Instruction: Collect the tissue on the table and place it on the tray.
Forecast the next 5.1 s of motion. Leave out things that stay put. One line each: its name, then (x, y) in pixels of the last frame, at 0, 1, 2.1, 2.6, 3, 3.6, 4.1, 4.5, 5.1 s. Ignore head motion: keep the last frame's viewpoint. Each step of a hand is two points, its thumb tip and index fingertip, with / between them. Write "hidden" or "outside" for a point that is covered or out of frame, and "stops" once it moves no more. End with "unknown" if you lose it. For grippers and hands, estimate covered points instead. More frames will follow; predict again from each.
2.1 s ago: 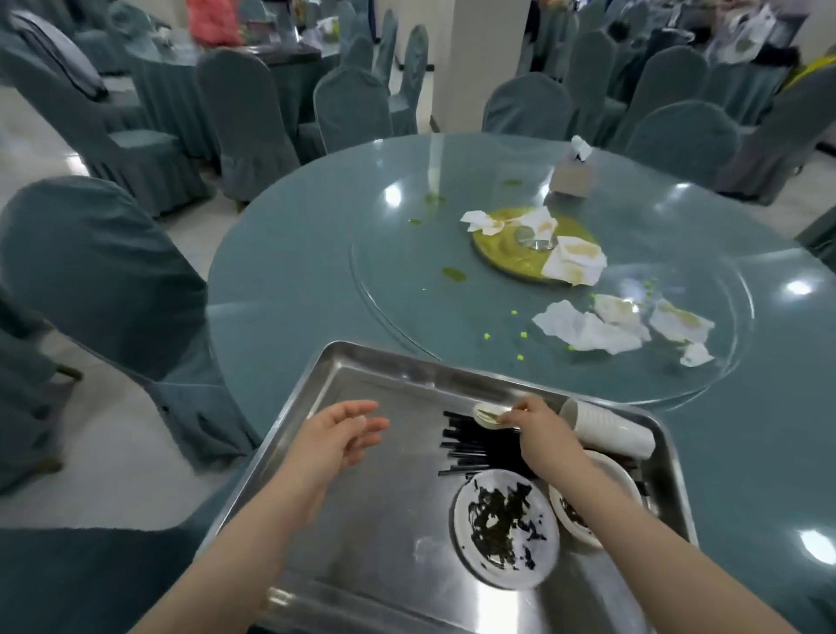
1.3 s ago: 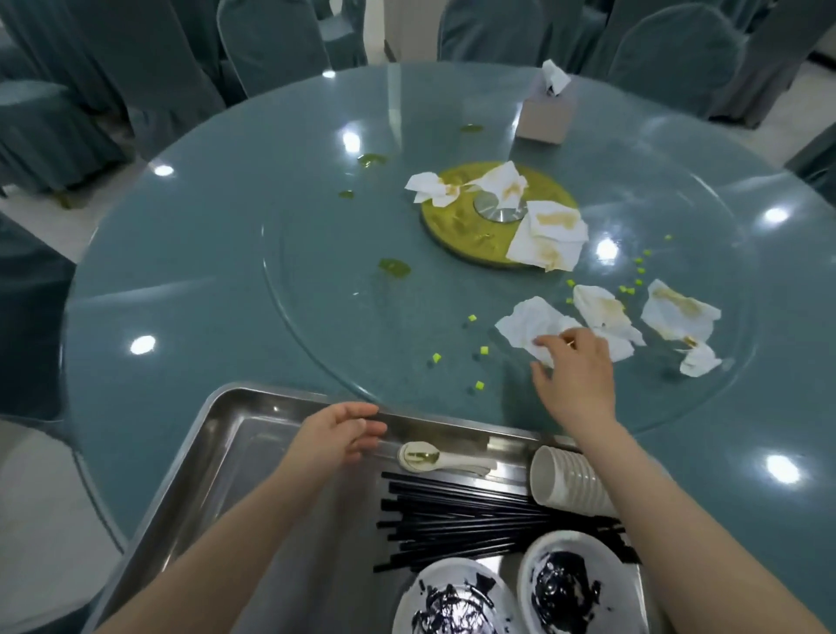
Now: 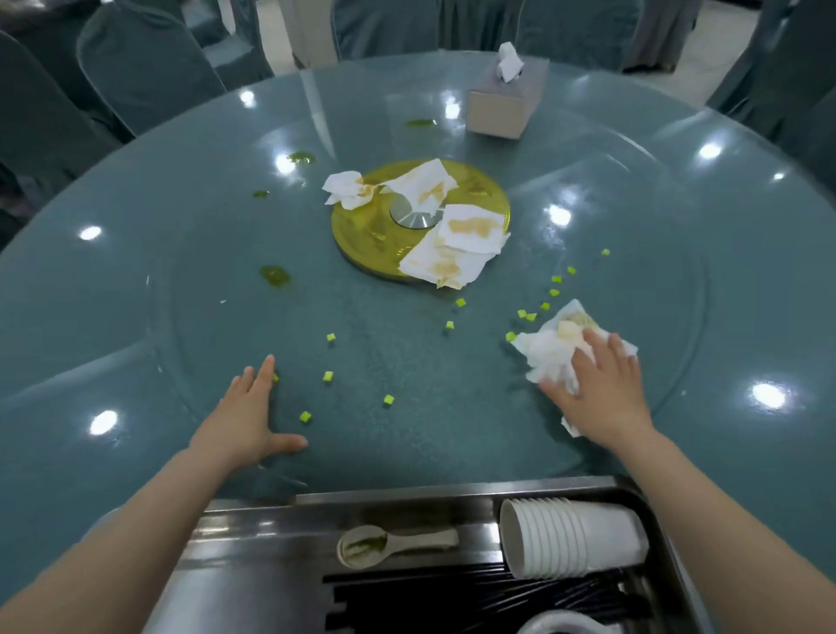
bunch of crumpled used tissues: (570, 350) (574, 288) (551, 299) (417, 354) (391, 385) (230, 600) outside stops
flat tissue with brown stain: (456, 246) (456, 246) (432, 299) (305, 380) (263, 450) (230, 580) (246, 571) stops
left hand: (313, 440)/(265, 351) (401, 361)/(373, 305) (398, 318)/(402, 323) (247, 431)/(253, 429) (162, 553)/(169, 549) outside outside/(67, 573) (205, 551)/(197, 488) (276, 483)/(265, 426)
right hand: (548, 378)/(566, 349) (552, 299)/(579, 282) (559, 336)/(536, 295) (418, 373)/(412, 359) (410, 398)/(396, 382) outside/(213, 571) (324, 513)/(324, 478) (373, 461)/(374, 428) (466, 435)/(473, 412)

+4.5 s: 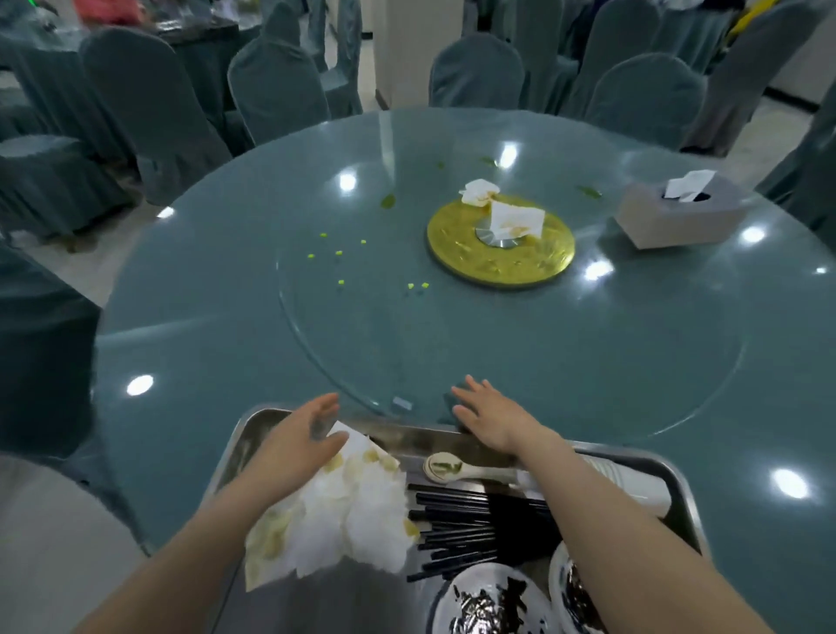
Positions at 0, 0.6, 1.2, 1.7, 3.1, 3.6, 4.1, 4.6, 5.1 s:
small crumpled stained tissue: (479, 192) (479, 192) (479, 192) (479, 192) (524, 280) (596, 324) (571, 353) (505, 359) (480, 362)
pointed stained tissue: (516, 221) (516, 221) (516, 221) (502, 208) (602, 278) (634, 314) (612, 366) (547, 375) (525, 373)
left hand: (344, 431)/(337, 391) (394, 399)/(387, 360) (424, 276)/(413, 240) (434, 243)/(430, 208) (542, 303)/(537, 283) (602, 357)/(607, 334) (578, 386)/(587, 368) (510, 378)/(513, 375) (465, 370)/(483, 375)
right hand: (455, 406)/(453, 387) (531, 399)/(534, 388) (522, 274)/(526, 258) (478, 232)/(485, 206) (621, 284)/(606, 275) (645, 329)/(629, 322) (636, 398)/(603, 364) (562, 391)/(546, 387) (545, 392)/(525, 384)

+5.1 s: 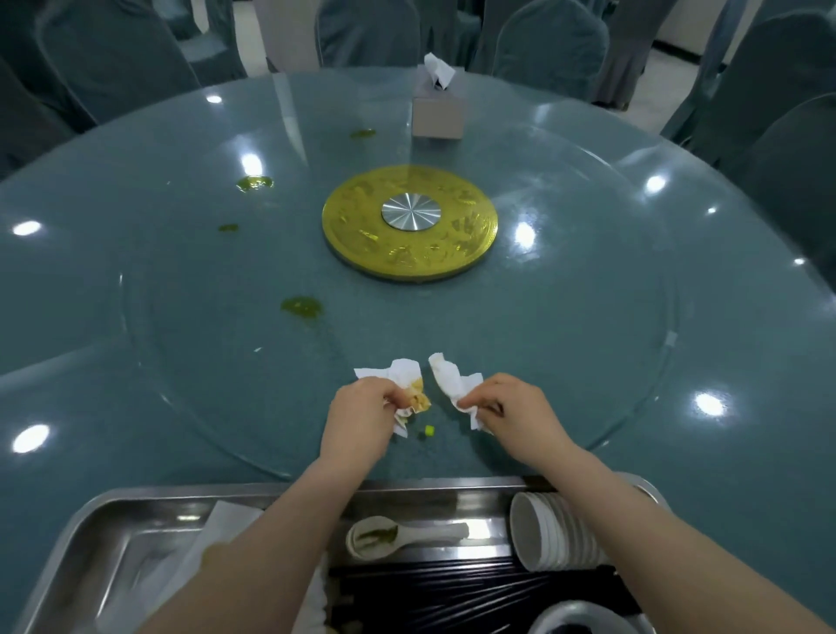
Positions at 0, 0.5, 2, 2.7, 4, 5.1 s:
small crumpled stained tissue: (398, 390) (281, 384) (312, 396) (320, 423) (344, 501) (321, 593)
pointed stained tissue: (458, 387) (453, 414) (416, 415) (542, 413) (451, 508) (388, 610)
left hand: (383, 402)/(406, 405) (270, 394)/(282, 384) (301, 407)/(319, 398) (293, 430)/(323, 418) (339, 528)/(348, 527) (346, 482)/(354, 473)
right hand: (484, 410)/(459, 404) (445, 435)/(432, 394) (421, 421)/(414, 410) (549, 422)/(546, 410) (456, 520)/(449, 504) (510, 463)/(510, 455)

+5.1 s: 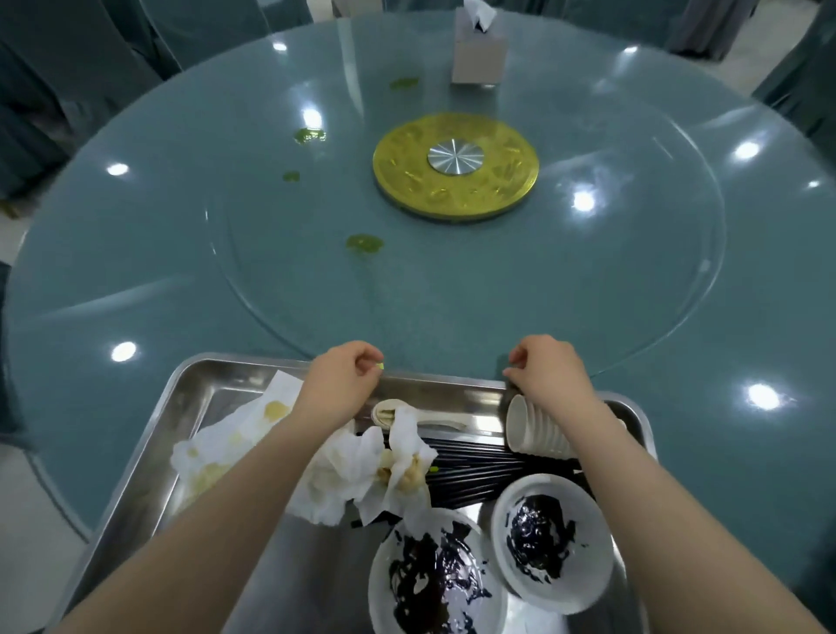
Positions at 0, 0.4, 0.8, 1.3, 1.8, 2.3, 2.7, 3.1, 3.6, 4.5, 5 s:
left hand: (374, 366)/(380, 360) (381, 363)/(374, 360) (368, 358)/(367, 349) (168, 537)/(178, 515) outside unknown
right hand: (511, 372)/(513, 367) (508, 371)/(506, 372) (463, 371)/(462, 372) (305, 463)/(291, 464) outside outside outside outside outside (153, 272)/(193, 242) (176, 270)/(220, 250)

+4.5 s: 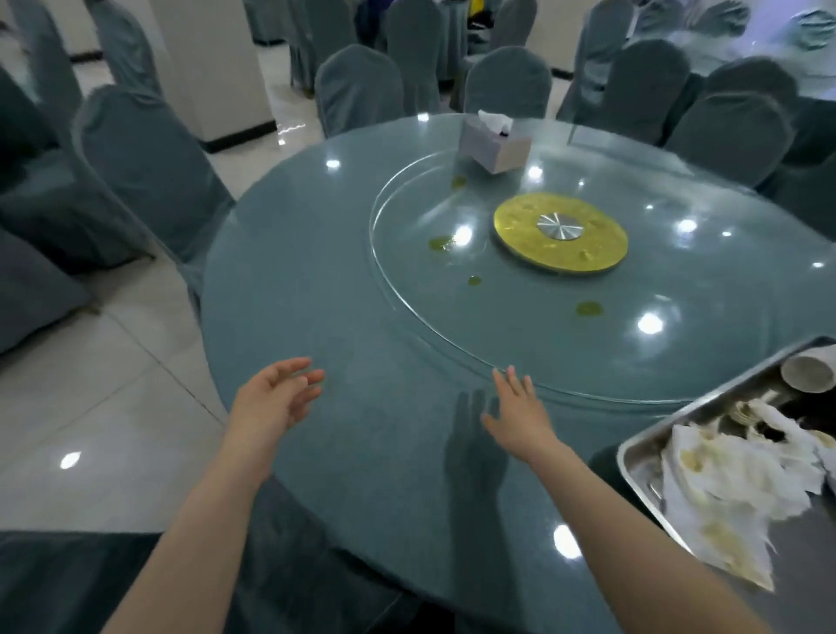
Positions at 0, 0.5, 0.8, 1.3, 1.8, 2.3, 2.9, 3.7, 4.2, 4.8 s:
gray tissue box: (495, 144) (495, 144) (495, 144) (495, 144) (495, 144) (495, 144) (435, 298) (455, 300) (450, 292) (445, 279)
small clean white tissue: (495, 123) (495, 123) (495, 123) (495, 123) (495, 123) (495, 123) (495, 123) (466, 294) (577, 386) (598, 397)
left hand: (301, 379)/(310, 362) (348, 373)/(356, 362) (376, 345)/(387, 335) (408, 306)/(419, 300) (411, 302)/(422, 297) (402, 277)/(413, 269) (447, 289)/(422, 246) (466, 301)/(431, 252) (448, 260)/(455, 246) (453, 257)/(461, 249)
right hand: (483, 412)/(497, 367) (495, 400)/(512, 364) (530, 381)/(558, 363) (534, 371)/(560, 367) (524, 361)/(549, 341) (525, 362)/(545, 343) (546, 376)/(581, 359) (465, 251)/(474, 261) (574, 336)/(575, 330) (591, 342)/(590, 332)

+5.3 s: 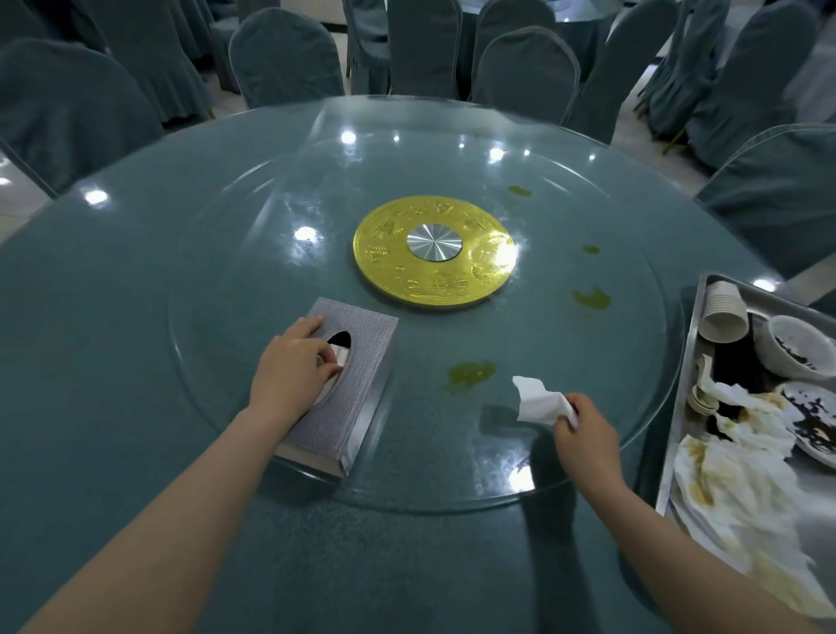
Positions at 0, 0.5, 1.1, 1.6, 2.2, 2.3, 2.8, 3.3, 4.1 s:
small clean white tissue: (543, 403) (534, 415) (571, 394) (586, 365) (503, 395) (504, 395) (490, 350) (389, 356) (555, 405)
large clean white tissue: (336, 358) (333, 341) (460, 427) (492, 426) (442, 440) (439, 441) (450, 398) (396, 404) (571, 441)
left hand: (332, 365)/(332, 367) (305, 327)/(304, 330) (438, 406)/(442, 413) (454, 409)/(452, 390) (425, 450)/(383, 390) (422, 443)/(378, 388) (412, 482)/(367, 386) (372, 476)/(331, 370) (305, 449)/(294, 360)
right hand: (564, 419)/(555, 406) (550, 419)/(544, 413) (587, 399)/(580, 375) (592, 392)/(587, 361) (456, 430)/(507, 384) (471, 419)/(502, 386) (472, 374)/(490, 349) (383, 396)/(374, 369) (581, 451)/(544, 417)

